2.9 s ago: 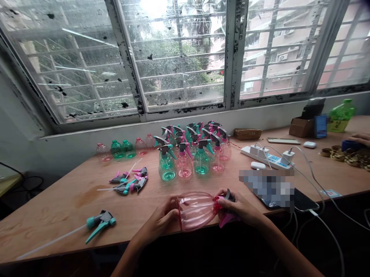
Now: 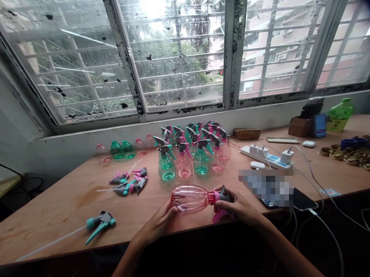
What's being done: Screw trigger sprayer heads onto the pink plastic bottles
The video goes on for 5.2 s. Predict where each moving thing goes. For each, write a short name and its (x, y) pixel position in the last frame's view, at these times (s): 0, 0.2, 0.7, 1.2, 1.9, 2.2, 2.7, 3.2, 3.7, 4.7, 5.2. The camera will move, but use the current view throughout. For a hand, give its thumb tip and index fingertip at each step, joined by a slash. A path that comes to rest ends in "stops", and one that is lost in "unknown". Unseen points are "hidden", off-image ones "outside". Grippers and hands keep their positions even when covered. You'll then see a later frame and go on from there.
pink plastic bottle: (190, 199) (192, 199) (188, 199) (187, 202) (192, 199) (195, 196) (197, 195) (195, 194) (198, 199) (194, 213) (202, 201)
pink and grey trigger sprayer head: (224, 200) (224, 199) (222, 202) (221, 203) (224, 204) (225, 200) (227, 199) (226, 199) (231, 202) (229, 220) (233, 214)
left hand: (178, 206)/(182, 190) (183, 216)/(175, 184) (181, 205)/(180, 185) (185, 216)/(174, 183) (194, 205)/(182, 182) (195, 211)/(179, 181) (195, 211)/(180, 186) (188, 206)/(181, 193) (187, 210)/(181, 197) (176, 202)/(179, 193) (185, 198)/(187, 190)
right hand: (215, 203)/(213, 197) (216, 196)/(215, 198) (214, 205)/(210, 197) (213, 206)/(210, 201) (212, 205)/(214, 202) (214, 196)/(215, 199) (217, 193)/(219, 203) (216, 193)/(218, 203) (217, 205)/(219, 201) (211, 223)/(214, 216) (227, 214)/(224, 201)

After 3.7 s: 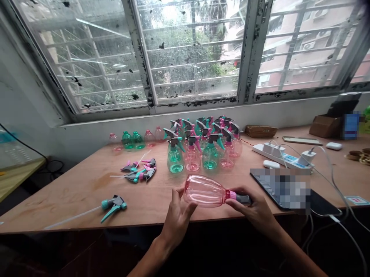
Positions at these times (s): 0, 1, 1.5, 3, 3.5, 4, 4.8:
pink plastic bottle: (205, 192) (201, 205) (209, 194) (245, 156) stops
pink and grey trigger sprayer head: (240, 198) (237, 215) (243, 210) (253, 138) stops
pink plastic bottle: (149, 139) (149, 139) (149, 139) (149, 139) (149, 138) (141, 128) (149, 189)
pink and grey trigger sprayer head: (149, 175) (149, 175) (149, 175) (149, 175) (149, 175) (149, 175) (175, 208)
left hand: (196, 201)/(190, 188) (186, 192)/(188, 183) (193, 189)/(195, 182) (143, 138)/(145, 144) (153, 134)/(151, 131) (149, 128)/(140, 124) (153, 188)/(148, 170)
right hand: (227, 199)/(228, 196) (221, 216)/(224, 210) (238, 209)/(235, 196) unknown

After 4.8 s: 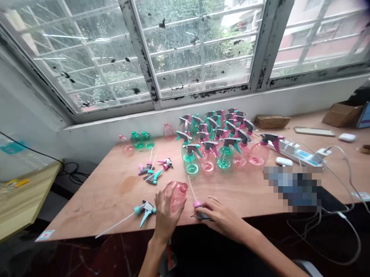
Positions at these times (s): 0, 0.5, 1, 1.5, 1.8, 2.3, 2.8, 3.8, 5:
pink plastic bottle: (178, 198) (190, 199) (203, 202) (208, 218) (212, 223) (212, 217) (216, 214) (215, 217) (223, 217)
pink and grey trigger sprayer head: (202, 211) (261, 211) (264, 215) (242, 230) (242, 231) (243, 227) (247, 225) (241, 229) (253, 225)
left hand: (182, 198)/(176, 183) (196, 200)/(195, 189) (211, 207)/(213, 194) (222, 231)/(229, 217) (230, 241)/(234, 222) (210, 224)/(200, 209) (215, 231)/(204, 205) (219, 234)/(205, 212) (227, 236)/(209, 214)
right hand: (203, 221)/(194, 212) (275, 213)/(263, 204) (282, 220)/(266, 212) (240, 240)/(233, 226) (241, 242)/(236, 230) (240, 242)/(236, 229) (249, 242)/(242, 227) (243, 241)/(236, 234) (252, 235)/(246, 225)

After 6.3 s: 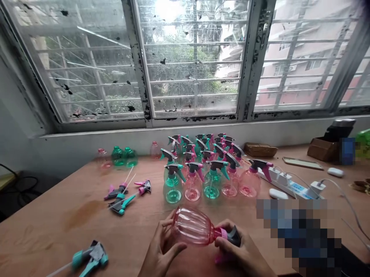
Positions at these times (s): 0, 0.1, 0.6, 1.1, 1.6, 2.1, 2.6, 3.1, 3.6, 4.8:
pink plastic bottle: (193, 226) (193, 228) (194, 232) (195, 239) stops
left hand: (184, 241)/(177, 224) (183, 243)/(176, 224) (180, 246)/(175, 215) (192, 265)/(178, 215) (191, 261)/(176, 215) (191, 262)/(172, 213) (193, 267)/(174, 214) (192, 265)/(173, 214) (193, 263)/(176, 214) (193, 260)/(179, 213)

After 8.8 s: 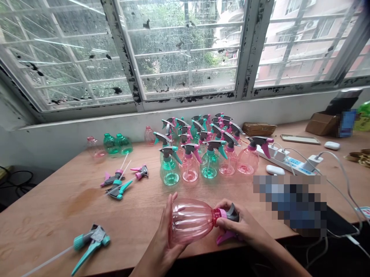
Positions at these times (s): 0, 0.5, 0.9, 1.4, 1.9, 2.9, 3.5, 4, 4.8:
left hand: (188, 235)/(170, 196) (186, 234)/(169, 197) (190, 237)/(170, 196) (188, 236)/(170, 196) (184, 232)/(169, 198) (190, 233)/(169, 194) (192, 241)/(169, 196) stops
right hand: (216, 221)/(216, 216) (216, 221)/(216, 216) (215, 221)/(217, 216) (215, 223)/(216, 217) (215, 223)/(217, 217) (218, 222)/(218, 216) (217, 227)/(217, 218) stops

